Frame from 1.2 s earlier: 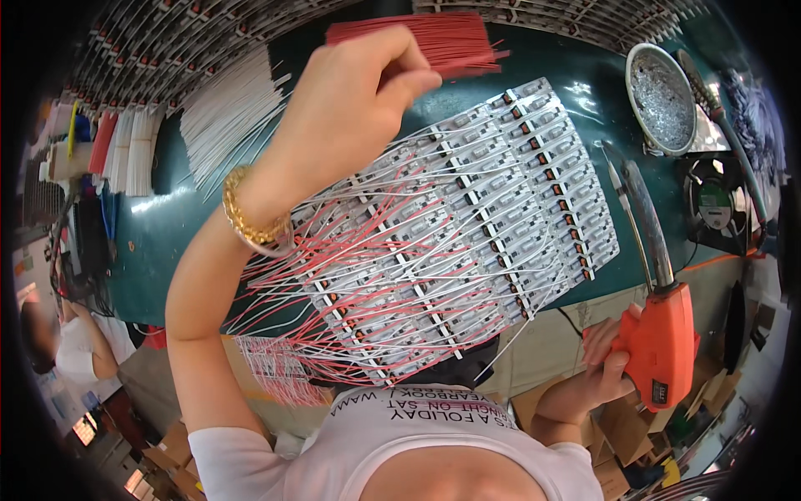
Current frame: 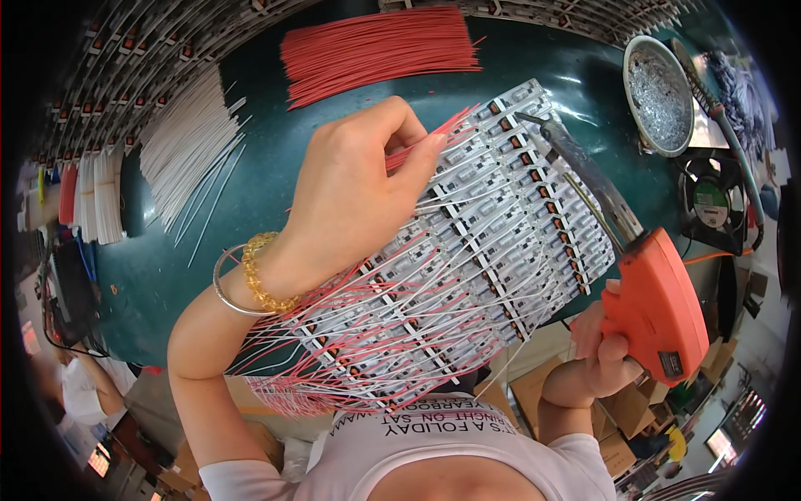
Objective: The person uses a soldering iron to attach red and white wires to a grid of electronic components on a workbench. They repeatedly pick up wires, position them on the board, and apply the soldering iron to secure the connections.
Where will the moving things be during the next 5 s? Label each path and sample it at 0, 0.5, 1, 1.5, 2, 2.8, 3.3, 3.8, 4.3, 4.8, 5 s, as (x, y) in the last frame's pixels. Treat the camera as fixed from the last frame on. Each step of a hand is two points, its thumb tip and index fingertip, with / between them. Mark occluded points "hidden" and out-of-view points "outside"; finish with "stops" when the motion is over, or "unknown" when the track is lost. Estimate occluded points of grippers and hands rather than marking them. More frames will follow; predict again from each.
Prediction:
orange soldering gun: (646, 276) (631, 283) (620, 270) (669, 304) (620, 285) (621, 294) (617, 304) (620, 306) (634, 316) (620, 324) (612, 315)
small bunch of red wires: (400, 157) (435, 160) (440, 159) (405, 160) (416, 190) (422, 184) (450, 194) (457, 192) (454, 191) (495, 193) (496, 193)
left hand: (442, 143)/(416, 151) (456, 153)/(435, 154) (458, 151)/(438, 156) (453, 157)/(432, 160) (450, 187)/(426, 189) (453, 180)/(430, 186) (481, 192)/(460, 193) (480, 189)/(461, 192) (482, 200)/(484, 178) (497, 194)/(487, 195) (498, 192)/(488, 196)
right hand: (631, 334)/(621, 283) (612, 344)/(605, 286) (583, 337)/(597, 292) (632, 372)/(628, 292) (600, 351)/(589, 293) (595, 360)/(594, 291) (596, 364)/(590, 308) (592, 370)/(589, 306) (602, 377)/(600, 304) (595, 380)/(590, 316) (593, 372)/(586, 320)

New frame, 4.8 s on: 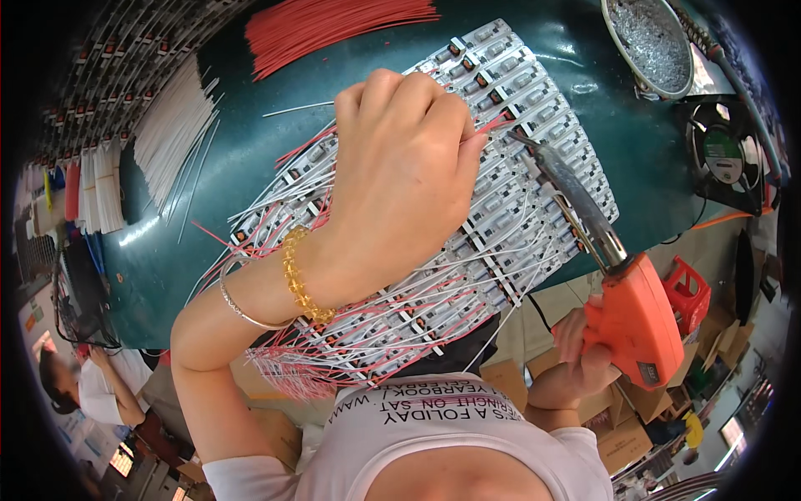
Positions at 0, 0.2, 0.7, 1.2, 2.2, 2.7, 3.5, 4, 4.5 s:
orange soldering gun: (631, 291) (622, 281) (630, 287) (647, 300) (623, 300) (624, 301) (622, 313) (623, 313) (616, 308)
small bunch of red wires: (468, 139) (470, 139) (475, 138) (444, 184) (464, 178) (462, 180) (479, 185) stops
left hand: (472, 141)/(458, 141) (473, 138)/(460, 142) (473, 140)/(463, 142) (465, 177)/(453, 185) (469, 169)/(458, 185) (468, 170)/(456, 187) (489, 179)/(480, 185) (495, 176)/(481, 181) (491, 176)/(475, 178)
right hand: (603, 356)/(597, 283) (601, 347)/(594, 287) (600, 352)/(599, 280) (608, 369)/(602, 288) (593, 365)/(597, 297) (590, 361)/(598, 292) (594, 369)/(594, 306) (588, 371)/(595, 308) (588, 372)/(597, 296)

